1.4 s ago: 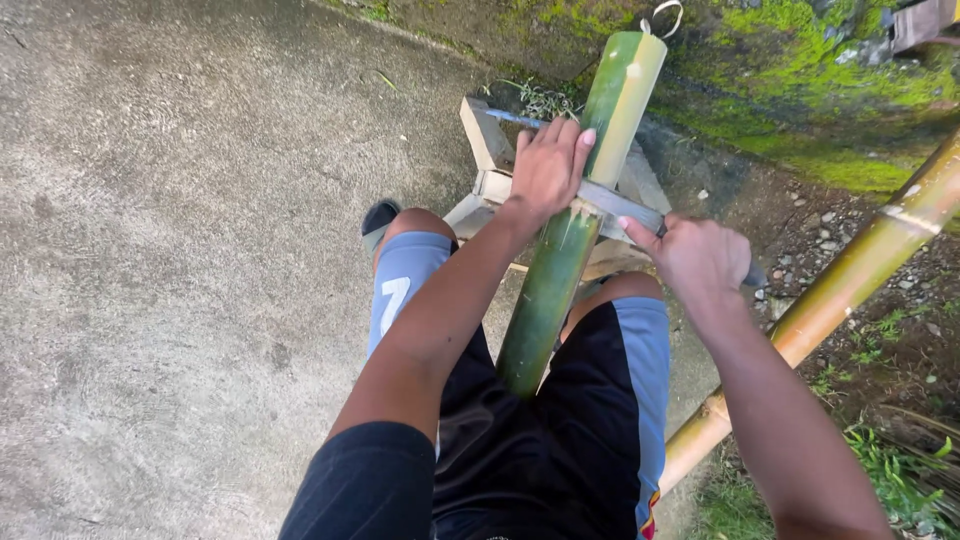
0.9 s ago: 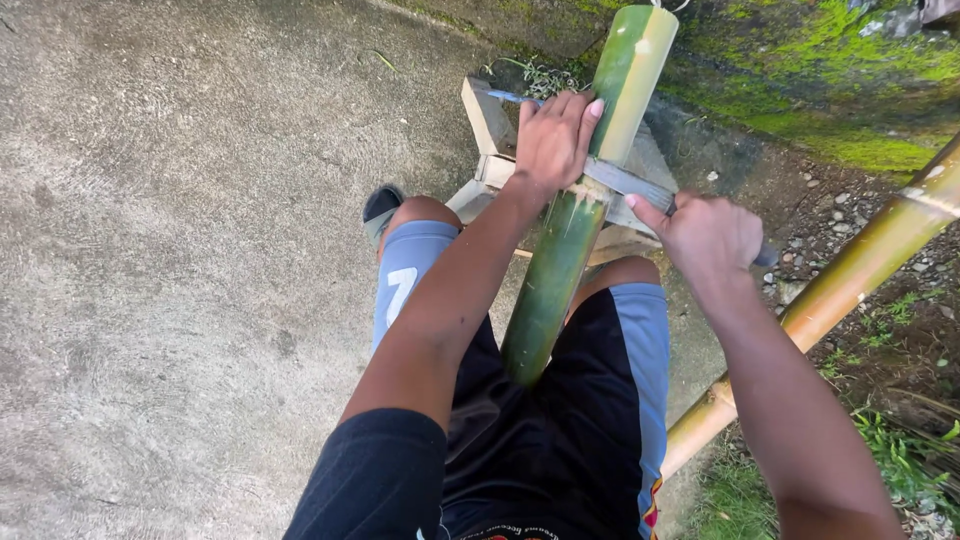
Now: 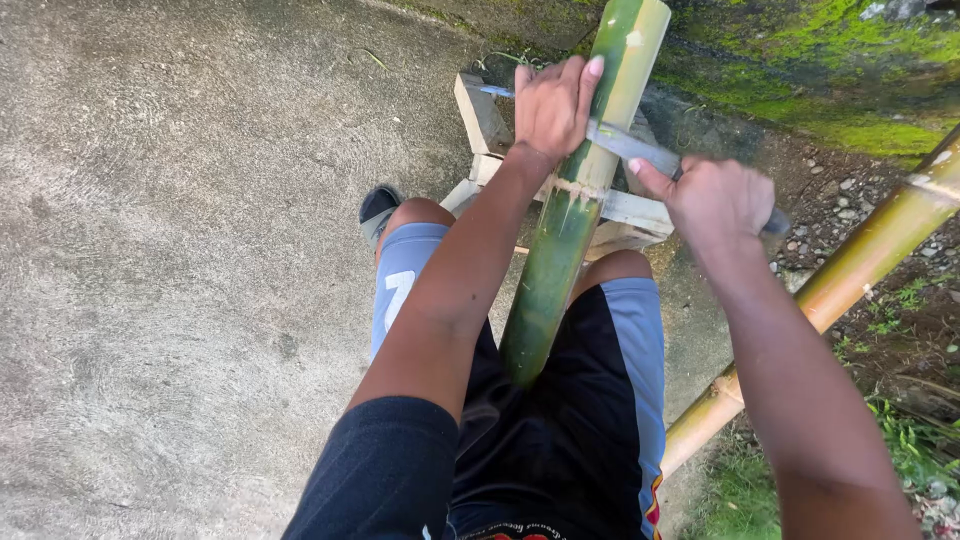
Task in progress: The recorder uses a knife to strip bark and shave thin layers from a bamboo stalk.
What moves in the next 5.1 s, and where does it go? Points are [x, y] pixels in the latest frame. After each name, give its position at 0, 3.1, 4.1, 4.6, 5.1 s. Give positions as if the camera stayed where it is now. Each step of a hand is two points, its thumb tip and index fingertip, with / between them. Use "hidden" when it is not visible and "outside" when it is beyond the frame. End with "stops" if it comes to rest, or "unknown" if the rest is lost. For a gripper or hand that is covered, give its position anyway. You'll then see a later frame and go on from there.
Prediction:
green bamboo stalk: [579, 189] [563, 210] [569, 196] stops
knife with dark handle: [648, 156] [684, 55] [676, 105] [691, 83] [700, 50]
left hand: [593, 63]/[582, 80] outside [572, 63]/[566, 55] [588, 42]/[598, 53] [594, 3]/[599, 26]
right hand: [631, 170]/[688, 189] [675, 72]/[726, 111] [648, 119]/[707, 141] [657, 97]/[715, 123] [664, 52]/[722, 78]

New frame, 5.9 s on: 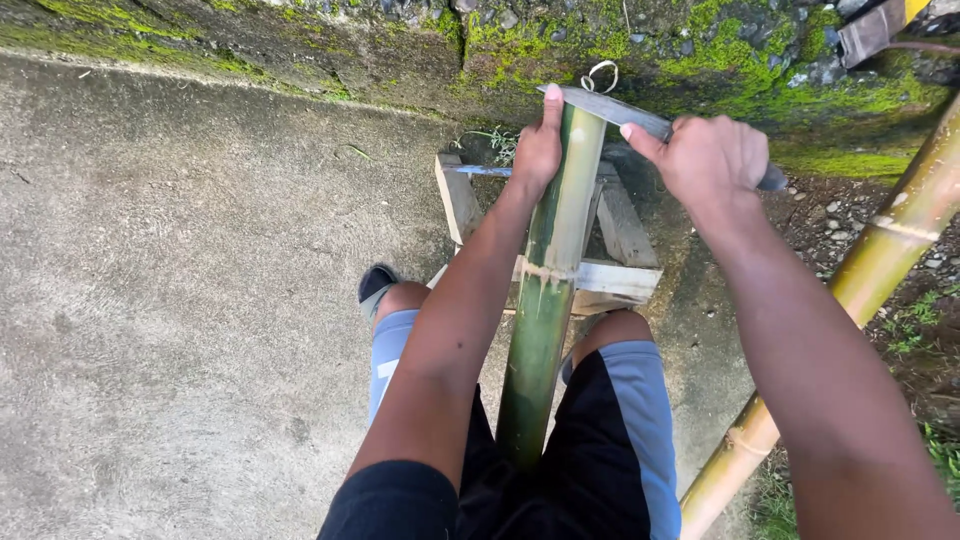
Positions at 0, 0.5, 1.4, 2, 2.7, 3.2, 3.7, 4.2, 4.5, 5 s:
green bamboo stalk: [549, 273] [551, 298] [547, 328] [546, 331] stops
knife with dark handle: [654, 127] [645, 314] [610, 342] [603, 419] [589, 393] [586, 402] stops
left hand: [553, 94]/[558, 123] [522, 204]/[516, 199] [550, 344]/[515, 327] [540, 346]/[515, 330] [544, 348]/[527, 326] [541, 354]/[525, 327] [542, 354]/[527, 329] [543, 354]/[527, 327] [542, 353]/[527, 326] [546, 352]/[549, 333]
right hand: [624, 141]/[681, 162] [656, 309]/[630, 343] [592, 340]/[591, 365] [605, 401]/[609, 437] [575, 393]/[578, 413] [570, 399]/[574, 419] stops

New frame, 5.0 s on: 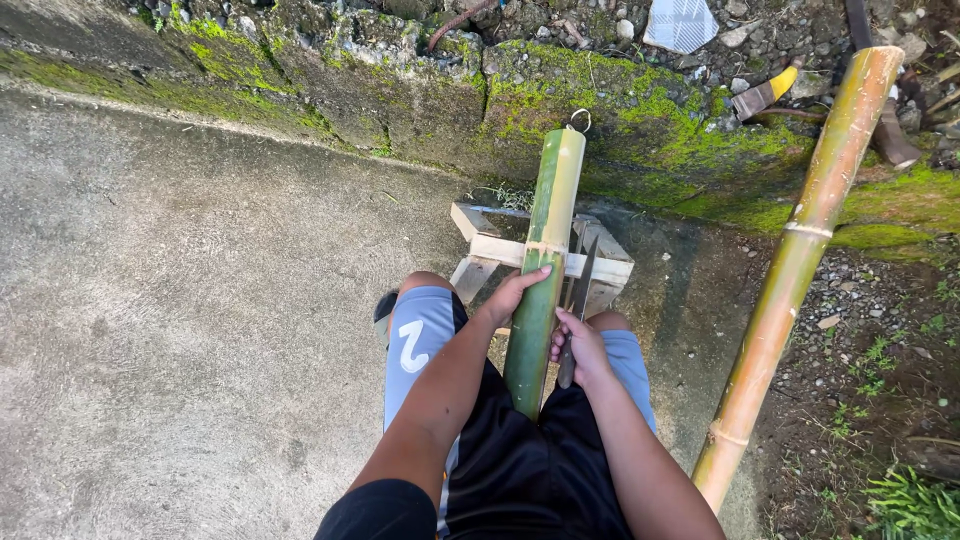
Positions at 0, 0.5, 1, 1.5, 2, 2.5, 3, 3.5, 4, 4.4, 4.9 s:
green bamboo stalk: [543, 262] [544, 260] [550, 237] [547, 232] [549, 229] [546, 229] [534, 237] [529, 235] [527, 243] [525, 251] [532, 243]
knife with dark handle: [578, 312] [589, 289] [588, 259] [591, 252] [615, 239] [637, 217] [567, 216] [565, 223] [555, 249] [566, 265] [625, 260]
left hand: [544, 266]/[545, 273] [549, 265]/[551, 269] [564, 243]/[552, 250] [577, 229]/[529, 243] [573, 238]/[530, 247] [568, 241]/[523, 246] [313, 436]/[309, 412] [317, 504]/[320, 487] [325, 512]/[332, 508] [444, 297]/[429, 279] [546, 321]/[499, 251]
right hand: [560, 309]/[564, 326] [547, 306]/[561, 315] [546, 291]/[560, 289] [559, 293]/[578, 291] [579, 255]/[585, 265] [608, 237]/[625, 254] [532, 238]/[558, 248] [528, 239]/[554, 250] [522, 264]/[550, 279] [531, 275]/[546, 291] [595, 264]/[596, 281]

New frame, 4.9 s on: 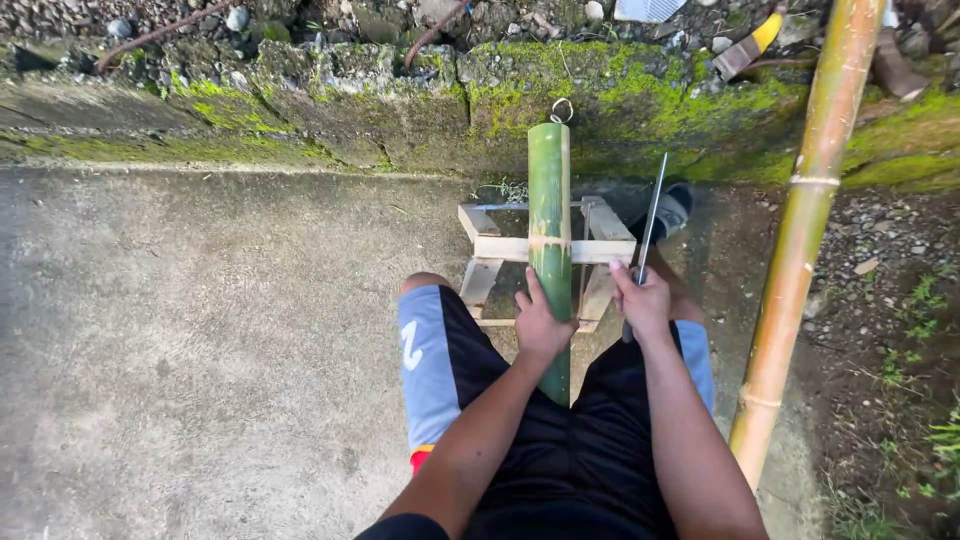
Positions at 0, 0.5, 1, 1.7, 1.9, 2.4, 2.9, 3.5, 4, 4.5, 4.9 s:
green bamboo stalk: [550, 255] [545, 259] [549, 250] [556, 234] stops
knife with dark handle: [643, 255] [615, 256] [619, 213] [601, 213] [605, 218] stops
left hand: [576, 325]/[521, 268] [574, 327]/[519, 270] [581, 308]/[522, 259] [557, 190]/[539, 173] [567, 176]/[553, 161] [571, 173]/[554, 158] [569, 174]/[553, 160] [569, 171]/[555, 162] stops
right hand: [614, 264]/[619, 279] [602, 272]/[606, 293] [622, 222]/[638, 235] [595, 232]/[627, 234] stops

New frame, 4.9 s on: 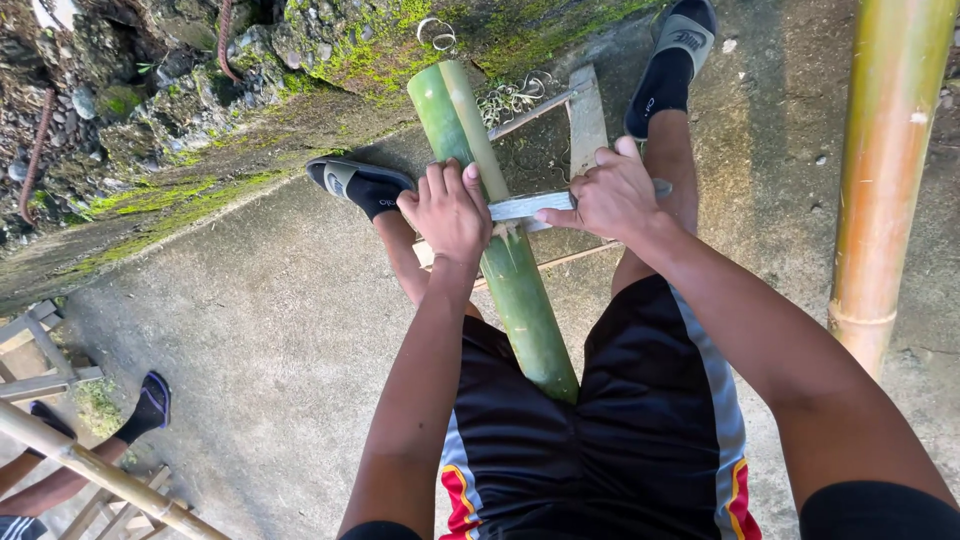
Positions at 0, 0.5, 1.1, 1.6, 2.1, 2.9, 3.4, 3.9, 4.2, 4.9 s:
green bamboo stalk: [502, 237] [502, 238] [501, 244] [502, 245] [503, 242] [498, 244] [498, 244] [498, 244] [498, 244] [518, 258]
knife with dark handle: [547, 202] [546, 202] [545, 197] [542, 186] [530, 152] [509, 98] [504, 89] [496, 82] [536, 155] [575, 231]
left hand: [468, 167]/[458, 163] [463, 168]/[457, 166] [459, 163]/[456, 179] [457, 152]/[450, 159] [442, 111]/[431, 99] [415, 48]/[414, 66] [412, 45]/[410, 69] [404, 41]/[401, 73] [447, 98]/[433, 100] [492, 198]/[462, 178]
right hand: [539, 222]/[592, 202] [536, 220]/[589, 200] [530, 214]/[585, 192] [528, 208]/[580, 182] [517, 172]/[572, 146] [502, 117]/[556, 98] [493, 108]/[547, 91] [480, 98]/[532, 84] [527, 174]/[582, 153] [566, 250]/[607, 216]

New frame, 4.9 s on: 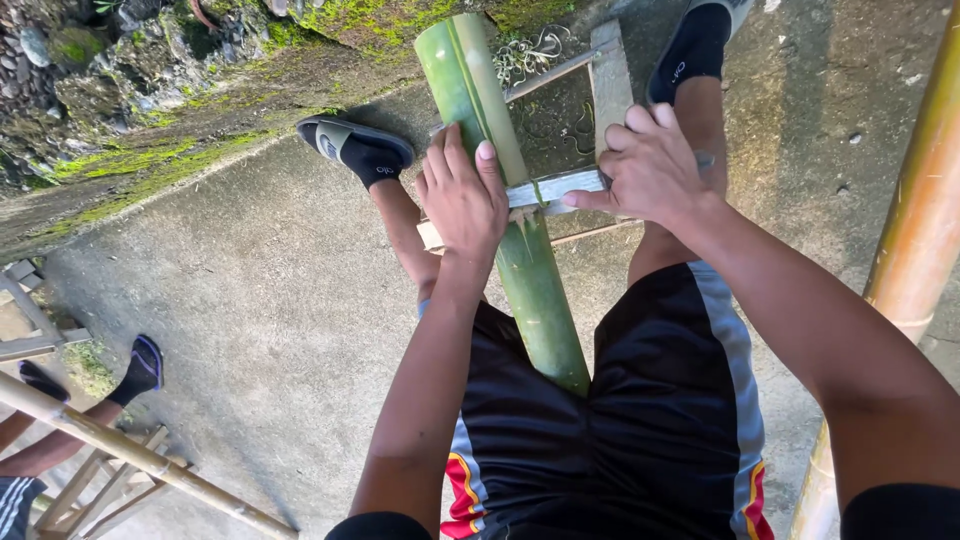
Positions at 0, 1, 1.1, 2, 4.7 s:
knife with dark handle: [576, 185] [576, 195] [576, 193] [569, 186] [529, 73]
left hand: [485, 145]/[452, 122] [484, 138]/[463, 123] [482, 136]/[464, 123] [474, 132]/[472, 138] [438, 26]/[413, 47]
right hand: [565, 207]/[612, 169] [561, 216]/[607, 183] [560, 213]/[605, 179] [555, 209]/[601, 178] [531, 113]/[576, 88]

